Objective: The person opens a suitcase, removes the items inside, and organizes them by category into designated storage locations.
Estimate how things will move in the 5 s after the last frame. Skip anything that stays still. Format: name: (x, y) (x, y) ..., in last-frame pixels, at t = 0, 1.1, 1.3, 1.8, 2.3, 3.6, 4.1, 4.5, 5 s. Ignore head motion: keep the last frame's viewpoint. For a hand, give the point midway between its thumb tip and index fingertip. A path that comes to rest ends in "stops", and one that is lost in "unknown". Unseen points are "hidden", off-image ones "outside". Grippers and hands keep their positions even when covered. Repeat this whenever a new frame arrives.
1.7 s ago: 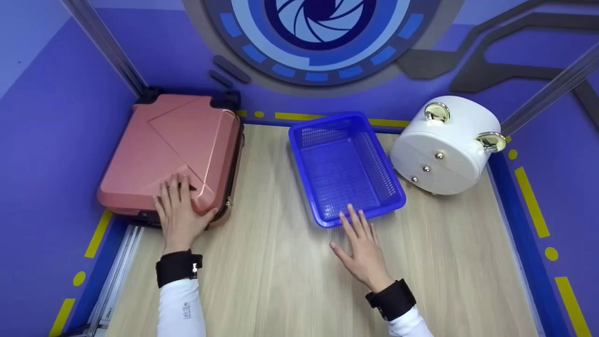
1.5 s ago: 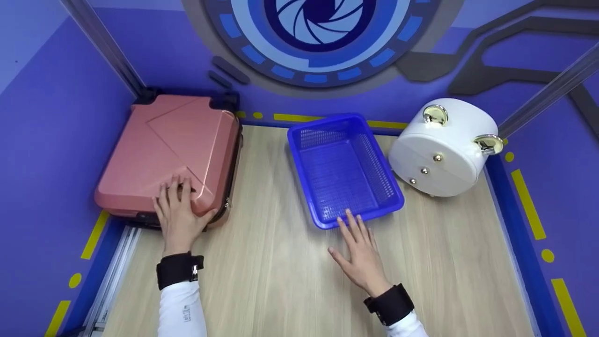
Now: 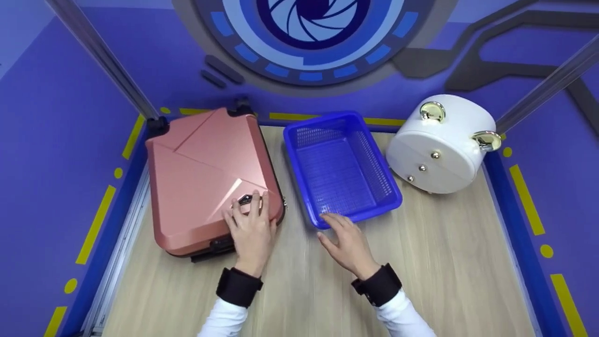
left hand: (276, 209) (250, 211) (250, 211) (251, 211) (250, 210) (250, 211) (253, 210) (261, 204) (270, 198)
right hand: (322, 228) (289, 215) (289, 216) (291, 216) (289, 212) (292, 216) (295, 222) (297, 228) (297, 229)

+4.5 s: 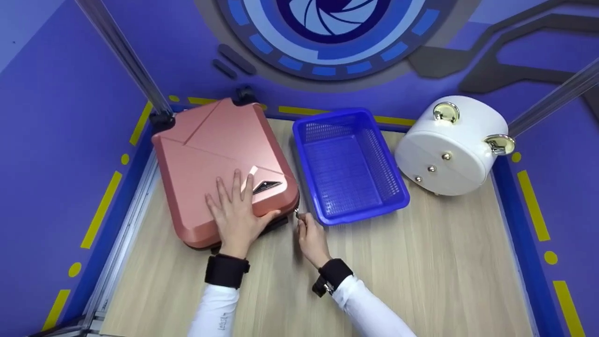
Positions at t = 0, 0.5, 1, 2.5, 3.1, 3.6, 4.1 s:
left hand: (269, 197) (279, 191) (268, 201) (253, 211) (264, 201) (269, 195) (261, 211)
right hand: (303, 223) (303, 224) (304, 222) (302, 221) (297, 222) (290, 229) (289, 228)

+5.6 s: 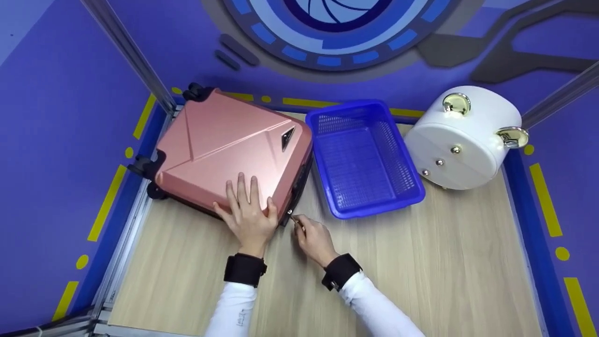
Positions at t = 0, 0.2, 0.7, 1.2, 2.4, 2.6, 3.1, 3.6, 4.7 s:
left hand: (266, 191) (268, 192) (260, 208) (260, 208) unknown
right hand: (298, 225) (298, 224) (299, 222) (301, 222) (316, 222) (316, 222) (316, 222) (315, 220) (315, 216)

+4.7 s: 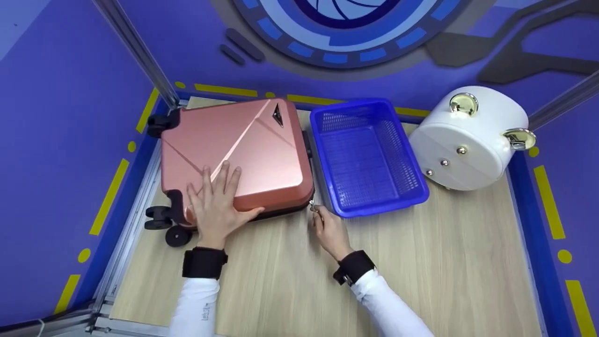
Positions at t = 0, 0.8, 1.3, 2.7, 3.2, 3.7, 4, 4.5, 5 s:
left hand: (255, 195) (264, 188) (267, 185) (297, 215) (305, 211) (299, 219) (292, 222) (281, 228) (266, 235)
right hand: (317, 214) (315, 210) (304, 216) (316, 187) (302, 176) stops

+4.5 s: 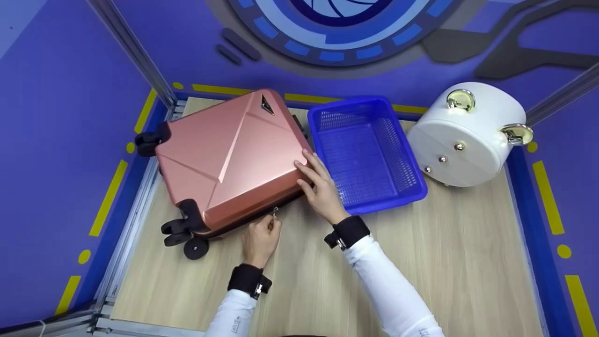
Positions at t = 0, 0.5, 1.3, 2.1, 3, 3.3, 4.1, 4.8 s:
left hand: (280, 227) (265, 234) (233, 249) (195, 251) (228, 260) (244, 261) (291, 243) (272, 247)
right hand: (301, 175) (300, 175) (300, 175) (300, 175) (308, 170) (298, 179) (280, 197) (283, 196)

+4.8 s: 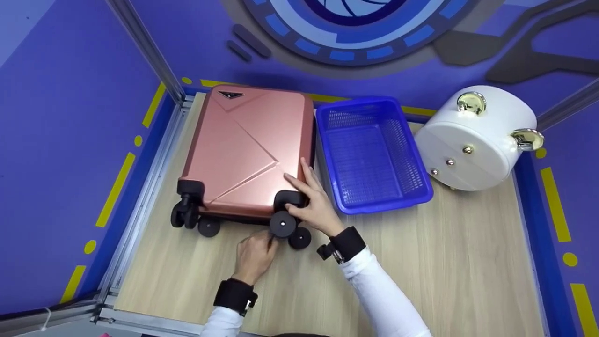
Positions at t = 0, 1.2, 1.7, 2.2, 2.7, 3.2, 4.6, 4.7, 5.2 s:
left hand: (277, 244) (248, 241) (254, 240) (257, 243) (241, 243) (215, 246) (204, 246) (201, 242) (188, 215)

